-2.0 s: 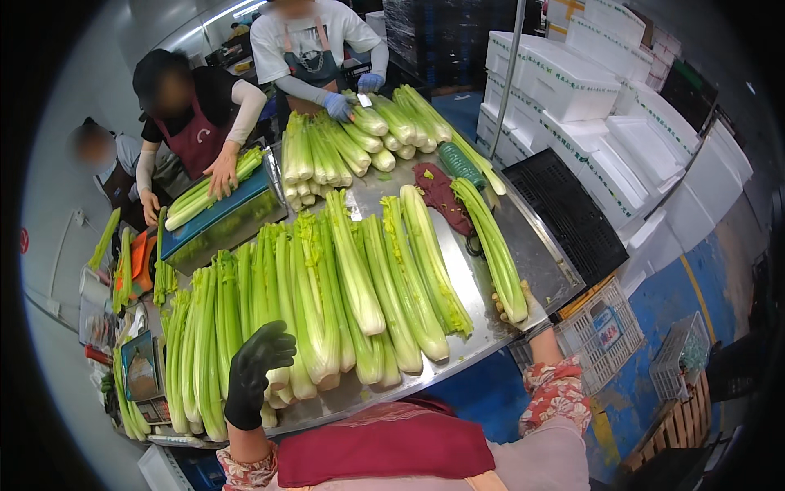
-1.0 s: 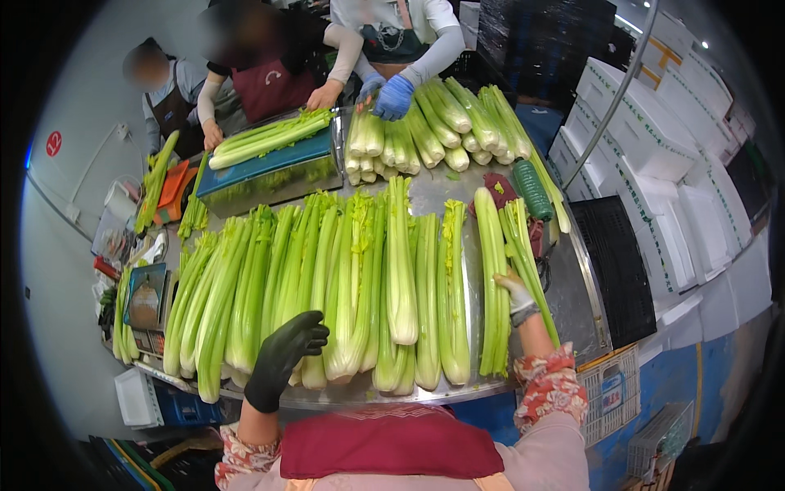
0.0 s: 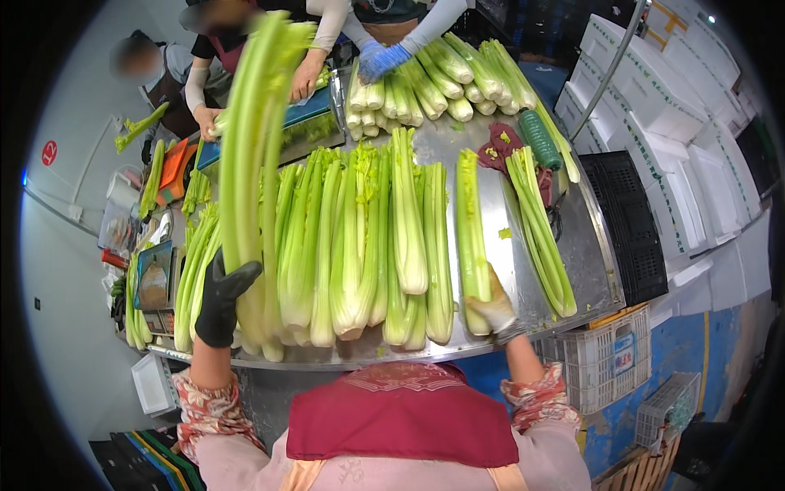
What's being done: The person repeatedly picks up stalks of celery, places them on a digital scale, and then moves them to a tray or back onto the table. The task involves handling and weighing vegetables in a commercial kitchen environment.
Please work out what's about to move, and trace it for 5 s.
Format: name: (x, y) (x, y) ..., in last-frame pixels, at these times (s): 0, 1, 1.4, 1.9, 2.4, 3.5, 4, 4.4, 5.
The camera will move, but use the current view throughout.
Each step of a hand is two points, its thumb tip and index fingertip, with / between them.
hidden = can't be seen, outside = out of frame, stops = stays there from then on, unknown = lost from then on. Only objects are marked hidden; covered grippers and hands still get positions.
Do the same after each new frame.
large celery head: (255, 190) (486, 271) (482, 326) (244, 302) (174, 362) (154, 263) (150, 279) stops
leafy celery head: (472, 242) (544, 265) (498, 254) (472, 241) (472, 241) hidden hidden hidden hidden
pale celery head: (408, 214) (408, 214) (408, 214) (418, 206) (375, 232) (190, 289) (174, 287) (223, 282) hidden
left hand: (249, 272)/(249, 246) (495, 301)/(492, 300) (503, 314)/(492, 275) (252, 336)/(261, 301) (181, 379)/(190, 347) (165, 265)/(161, 261) (125, 286)/(124, 278) (118, 320)/(120, 312) (147, 323)/(137, 313)
right hand: (468, 298)/(483, 267) (537, 346)/(539, 311) (477, 375)/(505, 327) (428, 241)/(428, 230) (423, 295)/(382, 278) (215, 358)/(232, 336) (181, 337)/(200, 314) (226, 311)/(239, 289) (160, 304)/(158, 288)

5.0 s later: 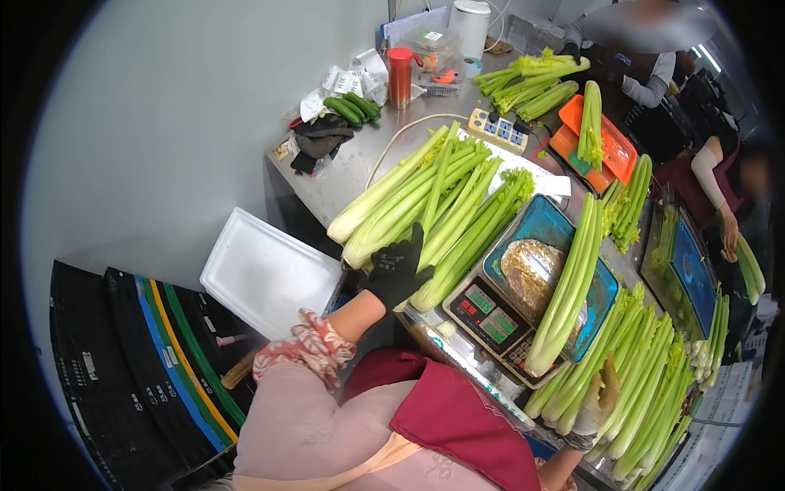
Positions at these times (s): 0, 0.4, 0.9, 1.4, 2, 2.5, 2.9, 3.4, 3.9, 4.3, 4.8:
thin celery stalk: (434, 194) (438, 209) (383, 182) (554, 258) (535, 270) stops
long pale celery stalk: hidden hidden hidden hidden (396, 225) (396, 225) (418, 224) (422, 211) (536, 252) (516, 271) (516, 271)
left hand: (429, 267)/(415, 225) (417, 258)/(412, 220) (377, 220)/(365, 188) (538, 290)/(537, 257) (372, 202)/(369, 181) (380, 215)/(378, 176) (387, 237)/(385, 208) (367, 246)/(381, 238) (489, 300)/(495, 267) (429, 256)/(433, 230) (437, 301)/(441, 285)
right hand: (599, 376)/(612, 359) (577, 374)/(585, 357) (567, 371)/(572, 356) (565, 365)/(568, 352) (570, 369)/(571, 356) (569, 374)/(570, 360) (565, 374)/(567, 361) (565, 377)/(569, 364) (564, 381)/(568, 368) (566, 384)/(569, 373) (574, 367)/(575, 352)

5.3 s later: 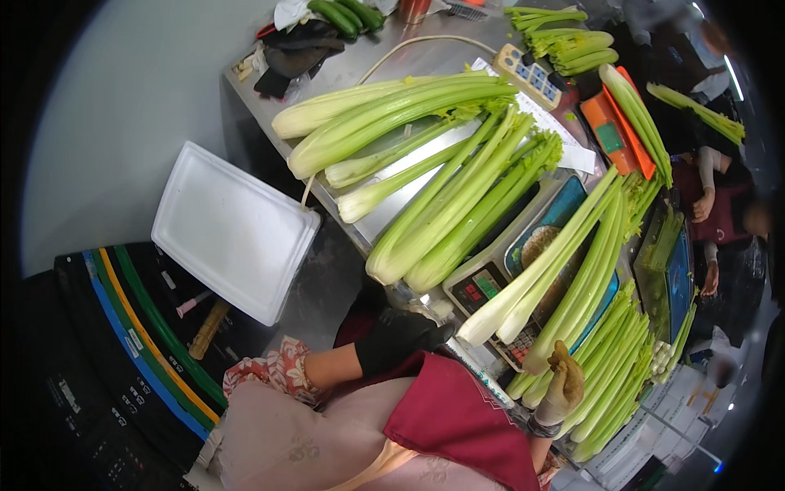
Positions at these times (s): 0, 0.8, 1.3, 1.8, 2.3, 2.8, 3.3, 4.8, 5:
large celery head: (586, 285) (586, 285) (586, 285) (584, 286) (578, 294) (585, 283) (585, 283) (609, 326) (612, 328)
thin celery stalk: (552, 270) (552, 270) (552, 270) (552, 270) (552, 270) (552, 270) (614, 298) (605, 288) (600, 278)
long pale celery stalk: (537, 265) (537, 265) (537, 265) (549, 259) (543, 257) (587, 246) (601, 235) (568, 206) (568, 206)
left hand: (437, 342)/(436, 334) (421, 337)/(444, 349) (449, 356)/(458, 344) (468, 334)/(491, 312) (481, 322)/(494, 311) (487, 317)/(498, 309) (503, 305)/(515, 289) (532, 323)/(537, 294) (531, 320)/(535, 292)
right hand: (562, 363)/(563, 347) (554, 345)/(550, 340) (529, 365)/(524, 372) (536, 346)/(597, 328) (539, 338)/(535, 325) (574, 312)/(554, 291) (605, 306)/(593, 291) (617, 284)/(611, 278) (617, 273)/(609, 267)

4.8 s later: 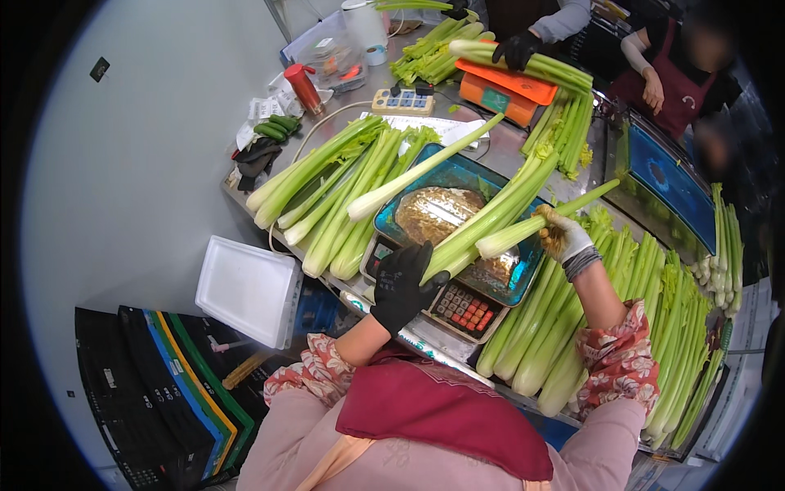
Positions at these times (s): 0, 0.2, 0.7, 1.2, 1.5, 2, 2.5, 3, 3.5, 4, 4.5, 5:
large celery head: (481, 230) (480, 227) (486, 223) (488, 219) (498, 211) (495, 213) (496, 209) (476, 224) (476, 224) (475, 216) (482, 214) (492, 215)
thin celery stalk: (540, 221) (536, 217) (521, 210) (497, 226) (506, 220) (500, 228) (494, 232) (489, 213) (482, 194) (475, 173) (468, 191) (473, 187)
long pale celery stalk: (420, 171) (420, 171) (420, 171) (420, 171) (420, 171) (420, 171) (420, 171) (435, 159) (512, 171) (563, 246) (552, 233) (552, 229)
left hand: (443, 277)/(427, 246) (441, 274)/(425, 244) (439, 275)/(425, 243) (443, 275)/(430, 242) (440, 276)/(427, 243) (440, 276)/(428, 244) (441, 276)/(431, 246) (393, 207)/(378, 183) (433, 238)/(425, 199) (423, 288)/(419, 229) (421, 289)/(414, 229) (433, 271)/(428, 235)
right hand: (548, 209)/(540, 208) (549, 201)/(538, 201) (524, 198)/(519, 197) (490, 217)/(477, 226) (514, 188)/(501, 210) (530, 169)/(526, 181) (517, 173)/(515, 193) (541, 198)/(533, 230) (539, 179)/(511, 182) (589, 210)/(570, 211) (579, 205)/(561, 206) (575, 208)/(561, 210)

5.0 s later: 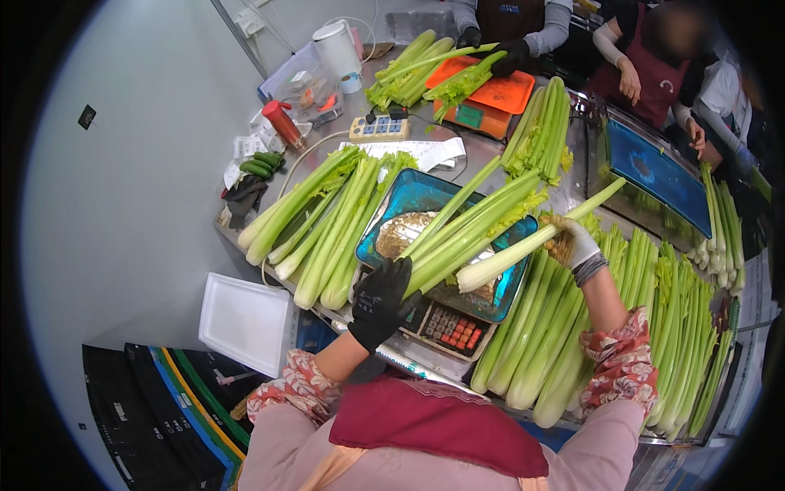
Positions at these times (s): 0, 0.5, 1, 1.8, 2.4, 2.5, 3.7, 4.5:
large celery head: (464, 237) (460, 237) (438, 247) (429, 246) (427, 244) (428, 245) (465, 239) (472, 234)
thin celery stalk: (449, 209) (449, 211) (435, 221) (438, 219) (435, 225) (436, 225) (457, 193) hidden
long pale celery stalk: (537, 239) (494, 229) (463, 252) (464, 250) (459, 252) (459, 253) hidden hidden
left hand: (418, 295)/(409, 261) (420, 295)/(414, 265) (408, 319)/(381, 276) (412, 317)/(390, 274) (417, 325)/(400, 278) (416, 325)/(400, 279) (461, 268)/(441, 221) (490, 222)/(490, 200)
right hand: (557, 216)/(543, 219) (496, 215)/(488, 221) (496, 220)/(487, 223) (503, 212)/(496, 218) (483, 225)/(476, 229) (481, 227)/(476, 231) (494, 208)/(488, 224) (488, 197)/(480, 200)

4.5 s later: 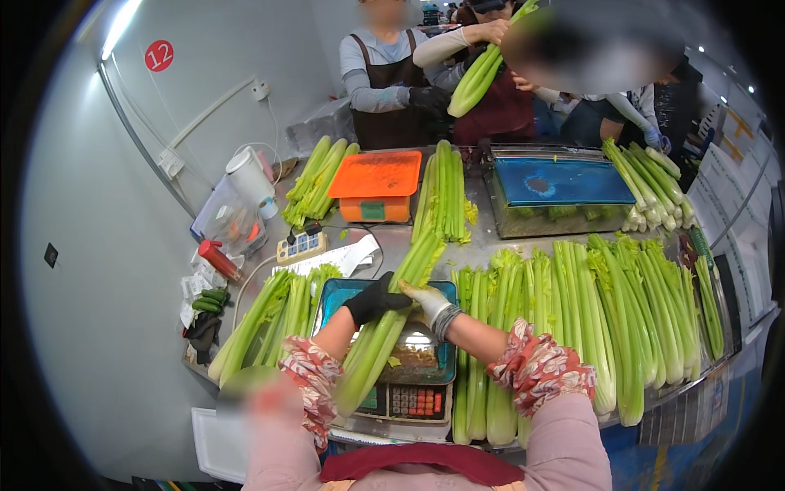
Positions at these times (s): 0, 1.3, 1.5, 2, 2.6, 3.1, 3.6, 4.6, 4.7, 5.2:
large celery head: (390, 319) (414, 298) (421, 306) (434, 281) (433, 264) (435, 251) (460, 252) (485, 279) (483, 278) (511, 334)
left hand: (409, 301)/(406, 281) (403, 287)/(411, 271) (421, 295)/(421, 265) (438, 331)/(419, 287) (429, 354)/(418, 318) (429, 357)/(397, 309) (440, 347)/(417, 298) (400, 373)/(404, 349) (395, 377)/(397, 353) (383, 385)/(383, 359)
right hand: (400, 280)/(398, 284) (405, 309)/(405, 284) (422, 297)/(417, 286) (462, 280)/(432, 280) (433, 282)/(444, 251) (427, 280)/(420, 271) (450, 272)/(439, 271) (489, 279)/(477, 275) (490, 273)/(477, 272) (535, 330)/(498, 334)

